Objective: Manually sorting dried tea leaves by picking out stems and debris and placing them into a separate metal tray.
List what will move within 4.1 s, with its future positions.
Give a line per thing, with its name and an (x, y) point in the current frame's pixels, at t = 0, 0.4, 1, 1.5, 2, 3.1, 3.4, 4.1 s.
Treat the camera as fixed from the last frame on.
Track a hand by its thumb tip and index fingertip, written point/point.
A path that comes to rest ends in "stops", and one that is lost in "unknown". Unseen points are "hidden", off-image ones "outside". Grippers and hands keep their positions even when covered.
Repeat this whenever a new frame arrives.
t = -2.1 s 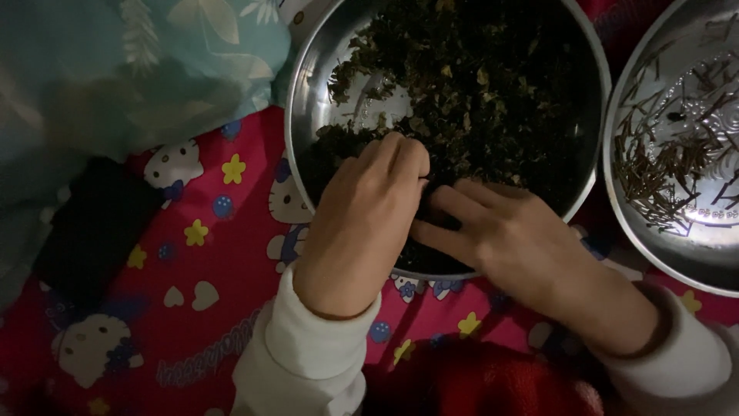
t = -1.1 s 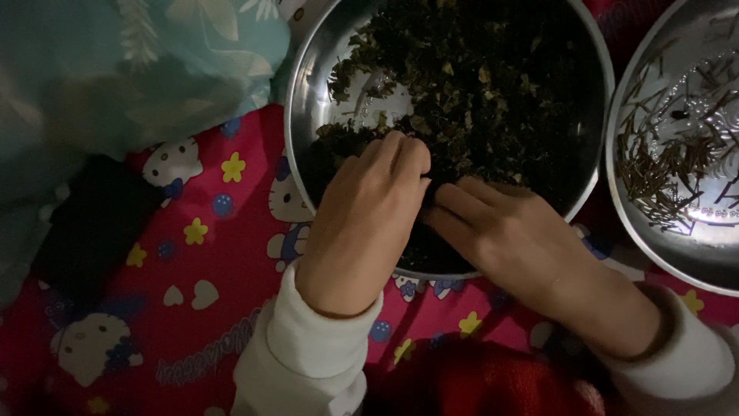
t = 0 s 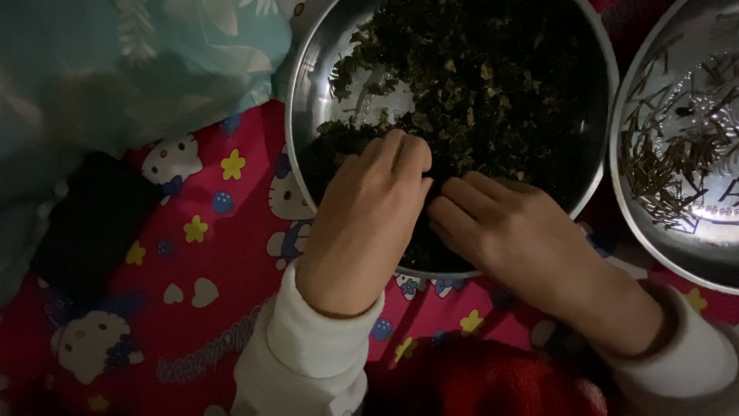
left hand: (425, 180)/(414, 183) (426, 182)/(412, 186) (394, 194)/(409, 199) (390, 190)/(410, 195) (393, 182)/(411, 195) (398, 182)/(414, 193) stops

